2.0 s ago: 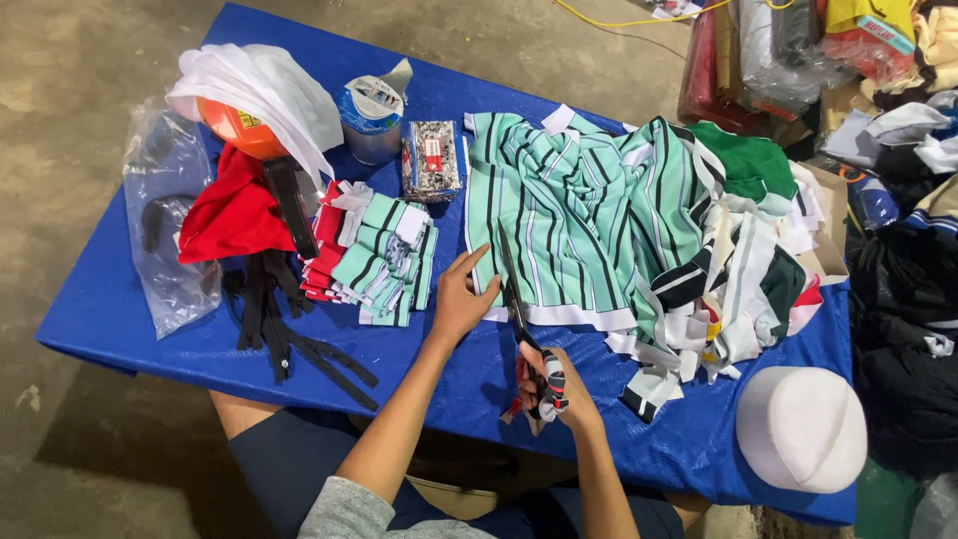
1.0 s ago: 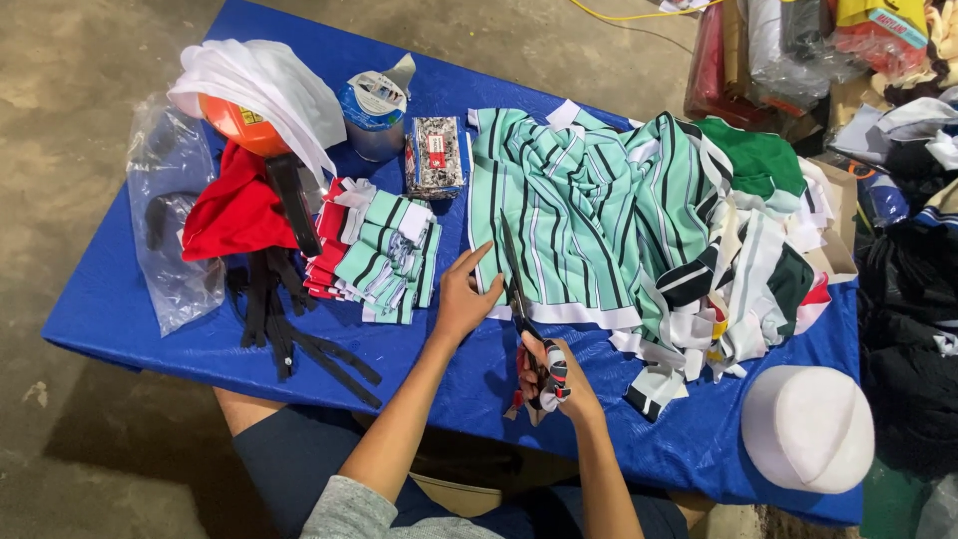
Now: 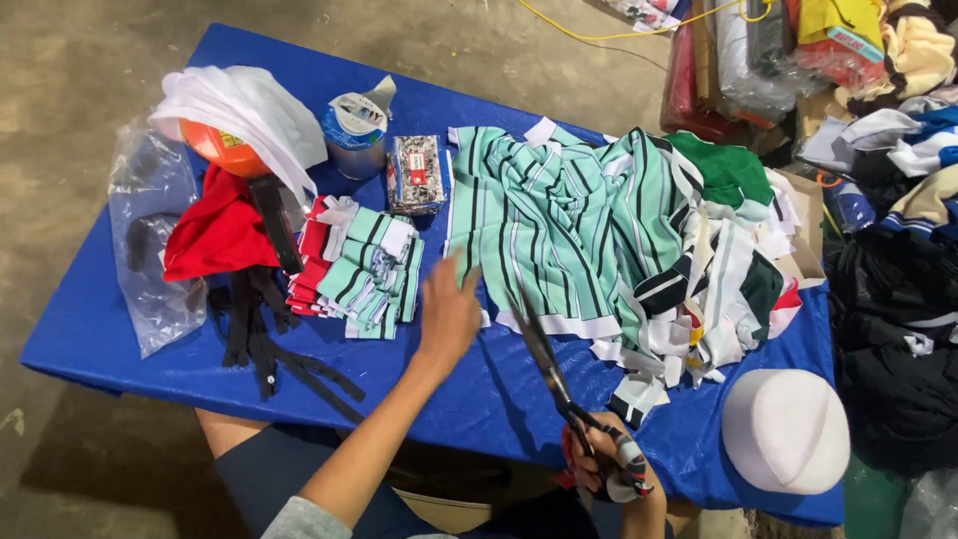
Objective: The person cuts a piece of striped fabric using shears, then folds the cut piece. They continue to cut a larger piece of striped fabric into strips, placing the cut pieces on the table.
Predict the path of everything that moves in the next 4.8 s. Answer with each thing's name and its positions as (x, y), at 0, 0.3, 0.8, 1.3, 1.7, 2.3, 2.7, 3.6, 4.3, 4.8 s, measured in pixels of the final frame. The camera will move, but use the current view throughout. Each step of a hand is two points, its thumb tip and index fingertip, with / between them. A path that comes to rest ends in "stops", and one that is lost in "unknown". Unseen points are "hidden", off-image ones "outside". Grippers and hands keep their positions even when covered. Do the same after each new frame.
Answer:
large shears with cloth-wrapped handles: (560, 392) (579, 339) (540, 292) (549, 370) (533, 396) (520, 380) (511, 365) (504, 364) (503, 358) (501, 356)
left hand: (470, 300)/(477, 272) (531, 346)/(542, 314) (480, 341)/(480, 322) (468, 295)/(449, 280) (471, 277)/(465, 279) (477, 290)/(472, 273) (479, 296)/(472, 273) stops
right hand: (586, 426)/(584, 450) (597, 375)/(579, 395) (550, 307)/(536, 332) (563, 389)/(558, 422) (541, 417)/(553, 457) (524, 394)/(529, 431) (510, 377)/(518, 417) (496, 382)/(514, 417) (497, 374)/(513, 414) (493, 375)/(513, 409)

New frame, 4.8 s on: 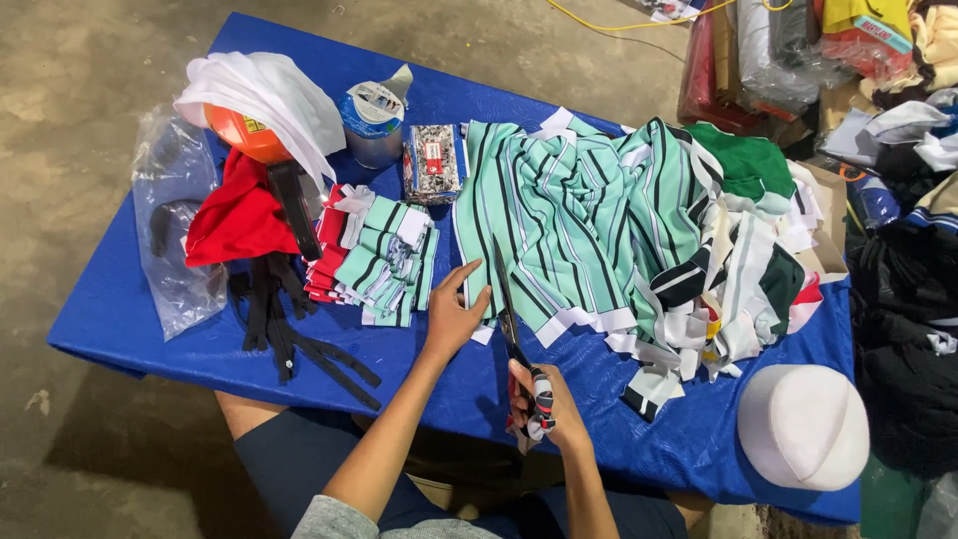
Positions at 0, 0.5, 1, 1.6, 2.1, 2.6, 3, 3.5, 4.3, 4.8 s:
large shears with cloth-wrapped handles: (512, 344) (510, 337) (512, 332) (512, 328) (512, 326) (508, 323) (509, 318) stops
right hand: (504, 362)/(523, 397) (499, 367)/(504, 394) (500, 368)/(504, 389) (502, 364)/(500, 383) (504, 347)/(498, 377) (495, 345)/(492, 370) (497, 341)/(495, 363) (495, 343)/(495, 360) (498, 340)/(502, 350) (504, 327)/(507, 356)

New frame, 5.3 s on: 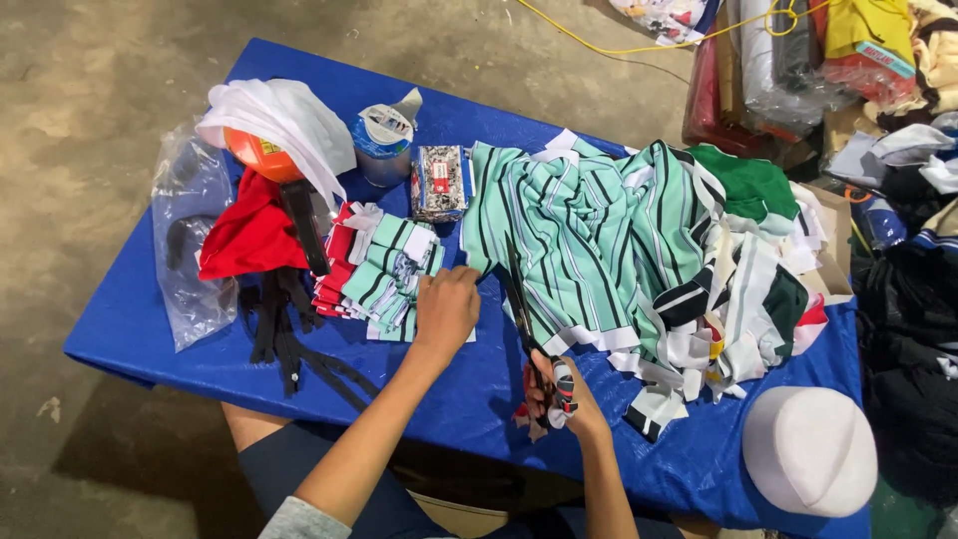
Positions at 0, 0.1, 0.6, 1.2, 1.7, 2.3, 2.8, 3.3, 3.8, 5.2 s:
left hand: (470, 290)/(478, 277) (479, 299)/(471, 295) (485, 290)/(487, 280) (483, 298)/(496, 288) (483, 297)/(496, 289) (484, 297)/(495, 290) (485, 297)/(494, 291) (486, 299)/(497, 294) stops
right hand: (522, 353)/(521, 384) (525, 359)/(524, 390) (528, 366)/(546, 411) (515, 358)/(524, 390) (515, 367)/(524, 394) (513, 379)/(520, 393) (514, 353)/(524, 384) (514, 355)/(521, 381) (510, 351)/(517, 380) (504, 341)/(514, 373)

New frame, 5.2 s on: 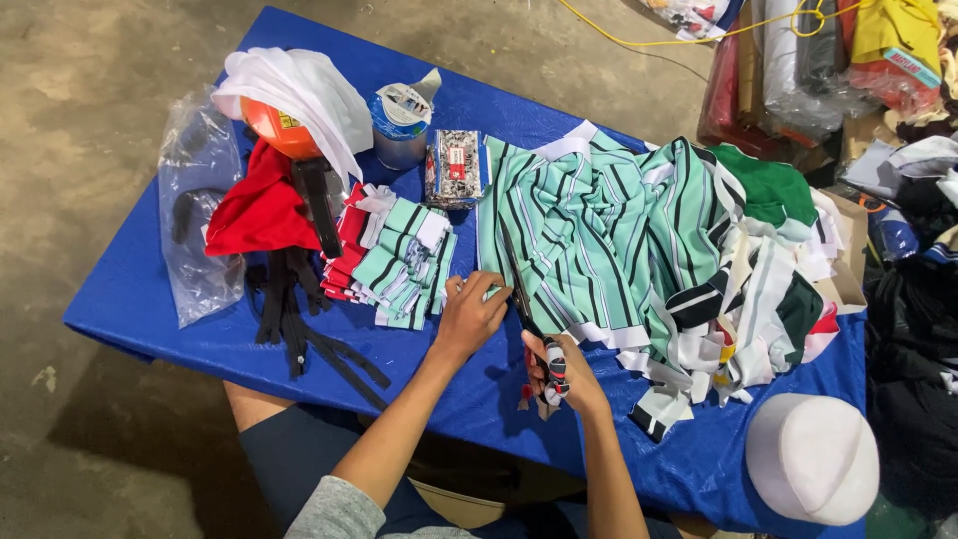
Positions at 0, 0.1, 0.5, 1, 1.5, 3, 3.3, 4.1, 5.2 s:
large shears with cloth-wrapped handles: (528, 319) (530, 317) (528, 316) (528, 313) (528, 310) (558, 356) (553, 350) (544, 343) (559, 357)
left hand: (500, 291)/(510, 292) (501, 291)/(509, 293) (500, 293)/(509, 295) (502, 295)/(510, 298) (501, 297)/(509, 300) (507, 272)/(500, 248) (505, 255)/(492, 249) (493, 253)/(486, 234) (534, 230)/(525, 189)
right hand: (515, 333)/(522, 365) (516, 330)/(523, 364) (517, 330)/(523, 360) (515, 324)/(521, 355) (520, 330)/(518, 354) (548, 368)/(566, 405) (545, 363)/(562, 399) (534, 355)/(535, 392) (556, 368)/(567, 404)

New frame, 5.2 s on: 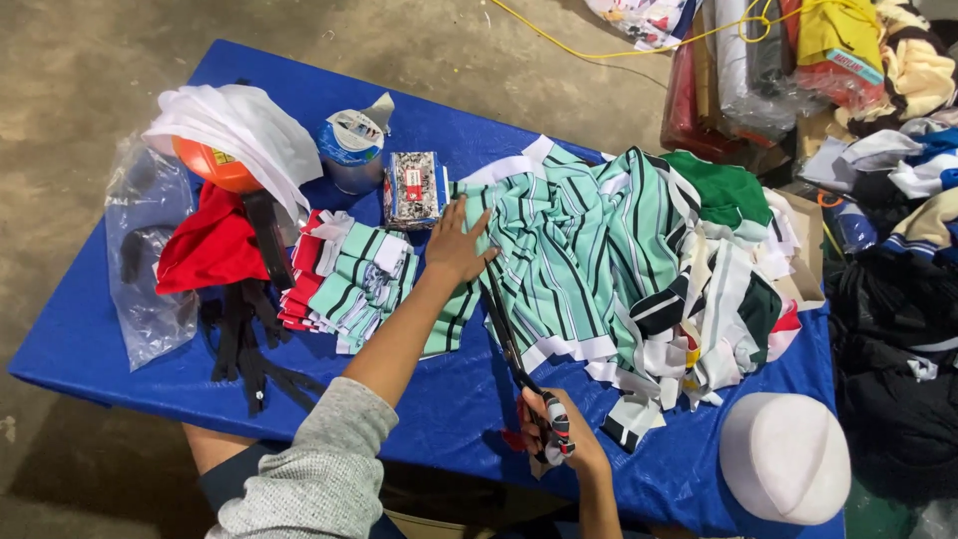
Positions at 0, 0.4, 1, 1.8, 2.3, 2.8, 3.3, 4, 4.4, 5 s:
large shears with cloth-wrapped handles: (522, 377) (532, 375) (530, 380) (515, 372) (504, 369) (500, 374) (504, 368) stops
left hand: (497, 248)/(486, 208) (500, 232)/(476, 203) (583, 237)/(584, 218) (470, 298)/(470, 283) (473, 310)/(468, 301) (462, 284)/(457, 284) (470, 299)/(469, 282) (471, 308)/(461, 276) (469, 306)/(459, 269) (470, 306)/(455, 262)
right hand: (519, 389)/(533, 425) (535, 389)/(543, 426) (523, 390)/(538, 418) (512, 384)/(521, 423) (493, 384)/(510, 423) (491, 386)/(506, 429) (497, 383)/(511, 423) (496, 385)/(500, 420) (489, 422)/(491, 419) (490, 387)/(494, 417)

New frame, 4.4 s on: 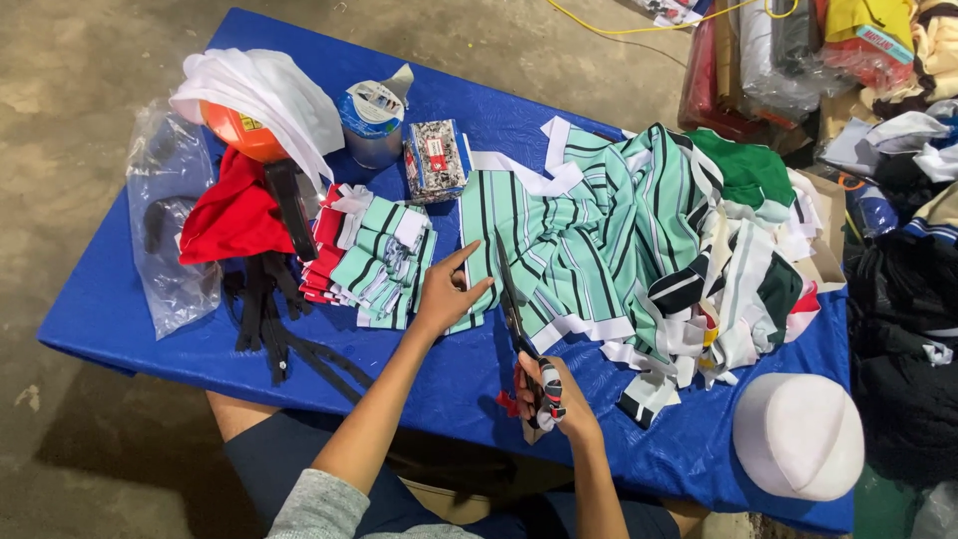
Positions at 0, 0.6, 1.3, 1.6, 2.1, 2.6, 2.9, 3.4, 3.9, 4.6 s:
large shears with cloth-wrapped handles: (521, 338) (520, 339) (518, 332) (516, 332) (517, 330) (515, 329) (516, 326) (512, 323) stops
right hand: (506, 395)/(507, 392) (508, 360)/(511, 390) (505, 362)/(509, 388) (516, 373)/(502, 387) (514, 369)/(502, 382) (508, 362)/(499, 377) (510, 359)/(502, 375) (505, 351)/(499, 369) (506, 346)/(501, 367) (502, 342)/(499, 366)

